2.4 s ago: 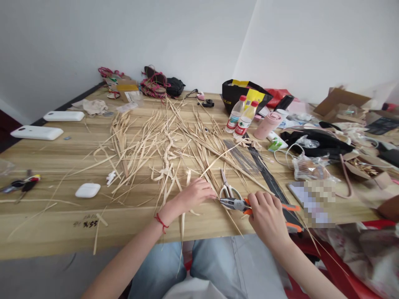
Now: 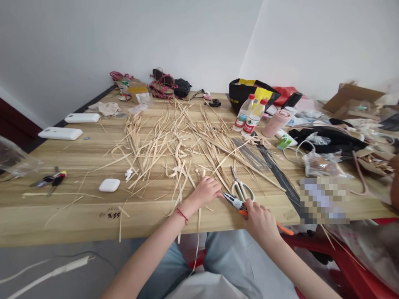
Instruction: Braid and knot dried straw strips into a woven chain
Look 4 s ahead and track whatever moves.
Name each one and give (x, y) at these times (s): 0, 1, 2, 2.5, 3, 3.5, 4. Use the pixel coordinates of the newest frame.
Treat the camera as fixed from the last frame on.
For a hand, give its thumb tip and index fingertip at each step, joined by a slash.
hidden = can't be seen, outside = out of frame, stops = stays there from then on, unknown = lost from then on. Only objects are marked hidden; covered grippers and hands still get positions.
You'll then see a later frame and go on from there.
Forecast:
orange-handled pliers: (249, 213) (253, 207) (258, 210) (254, 210) (251, 213) (259, 215) (293, 212)
thin silver wire: (198, 243) (199, 246) (202, 248) (204, 249) (203, 246) (206, 244) (185, 238)
left hand: (225, 198)/(217, 194) (227, 201)/(217, 195) (227, 202)/(215, 196) (228, 203)/(215, 196) (226, 201)/(214, 195) (219, 187)/(218, 178) (202, 174)/(208, 169)
right hand: (248, 213)/(249, 211) (256, 207)/(254, 206) (263, 213)/(259, 208) (254, 211)/(253, 208) (254, 217)/(249, 212) (261, 217)/(262, 217) (293, 209)/(286, 206)

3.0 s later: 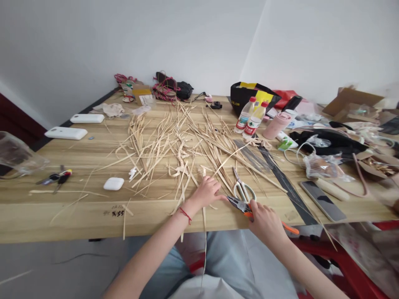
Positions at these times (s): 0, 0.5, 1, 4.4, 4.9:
orange-handled pliers: (252, 213) (261, 214) (295, 211) (250, 176) (250, 176)
thin silver wire: (206, 245) (209, 242) (188, 236) (198, 190) (209, 191)
left hand: (228, 200)/(216, 195) (221, 187)/(221, 178) (205, 173)/(210, 169) unknown
right hand: (255, 217)/(251, 212) (262, 216)/(263, 217) (294, 208)/(287, 205) (242, 178)/(245, 179) (268, 175)/(277, 177)

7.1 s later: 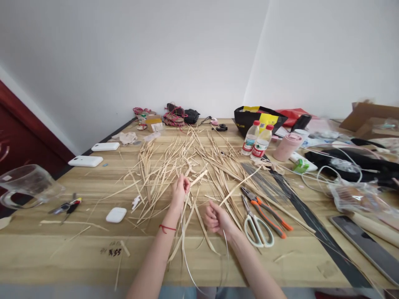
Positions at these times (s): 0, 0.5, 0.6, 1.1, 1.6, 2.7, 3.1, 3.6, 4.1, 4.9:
thin silver wire: (207, 296) (189, 292) (187, 294) (195, 298) (213, 289) (217, 298) outside outside (234, 295) outside
left hand: (183, 174)/(188, 185) (177, 175)/(181, 183) (175, 176)/(180, 182) (173, 175)/(179, 184) (172, 176)/(177, 185) (217, 196)/(218, 210) (215, 194)/(216, 208) (216, 195)/(217, 211) (218, 197)/(216, 213) (213, 194)/(213, 209)
right hand: (209, 201)/(214, 217) (202, 206)/(209, 223) (201, 207)/(208, 224) (201, 211)/(209, 228) (196, 220)/(208, 239) (219, 193)/(212, 191) (216, 195)/(209, 193) (217, 197)/(214, 194) (235, 183)/(233, 187) (215, 192)/(209, 190)

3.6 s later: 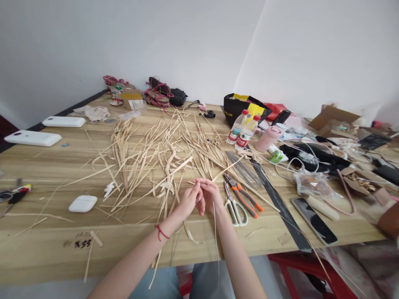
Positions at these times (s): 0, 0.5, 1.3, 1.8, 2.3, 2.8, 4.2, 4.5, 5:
thin silver wire: (219, 278) (212, 273) (206, 281) (207, 282) (209, 279) (205, 279) (200, 295) (202, 295) (203, 298)
left hand: (201, 183)/(200, 199) (203, 186)/(200, 201) (198, 182)/(196, 196) (198, 183)/(196, 197) (198, 184)/(197, 196) (201, 183)/(201, 194) (208, 190)/(216, 217) stops
right hand: (202, 185)/(199, 182) (219, 172)/(217, 175) (200, 180)/(193, 178) (198, 181)/(191, 178) (198, 180)/(191, 181) (201, 179)/(195, 180) (214, 170)/(205, 168) (216, 171)/(206, 166) (214, 172)/(207, 171)

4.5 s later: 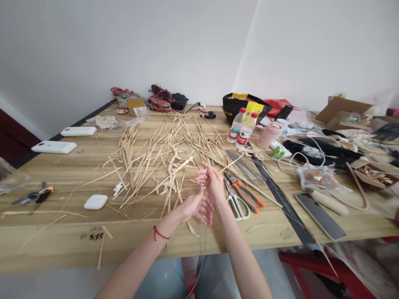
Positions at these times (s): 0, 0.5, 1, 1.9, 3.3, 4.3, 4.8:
thin silver wire: (198, 278) (199, 281) (197, 285) (199, 291) outside (192, 287) (194, 290)
left hand: (205, 187)/(215, 211) (205, 188)/(214, 210) (203, 187)/(212, 211) (210, 200)/(210, 213) (213, 208)/(210, 223) (214, 218)/(210, 227) (218, 227)/(214, 237)
right hand: (211, 167)/(202, 163) (209, 167)/(203, 168) (207, 168)/(199, 169) (208, 166)/(202, 169) (214, 163)/(209, 164) (216, 157)/(212, 159) (224, 159)/(221, 161)

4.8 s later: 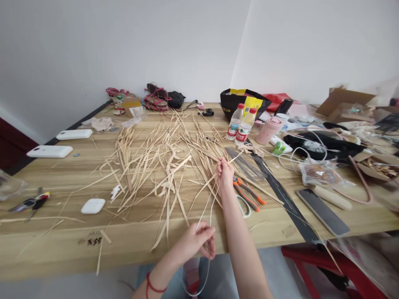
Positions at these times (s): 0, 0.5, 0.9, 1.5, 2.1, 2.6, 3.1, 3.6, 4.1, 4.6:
thin silver wire: (194, 295) (195, 284) (198, 280) (196, 278) (195, 277) (193, 277) (197, 276) (194, 273) (196, 254) (191, 233)
left hand: (217, 229)/(213, 239) (219, 228)/(214, 240) (221, 232)/(215, 245) (216, 233)/(211, 260) (212, 233)/(205, 262) (200, 222)/(208, 261) (198, 225)/(211, 258) (196, 221)/(210, 255) (196, 207)/(208, 237) (186, 190)/(200, 217)
right hand: (222, 157)/(219, 159) (231, 157)/(227, 159) (236, 157)/(232, 159) (236, 157)/(232, 159) (236, 157)/(231, 159) (231, 154)/(229, 151) (229, 154)/(227, 150) (227, 155)/(226, 152) (210, 158)/(208, 154) (196, 165)/(192, 164)

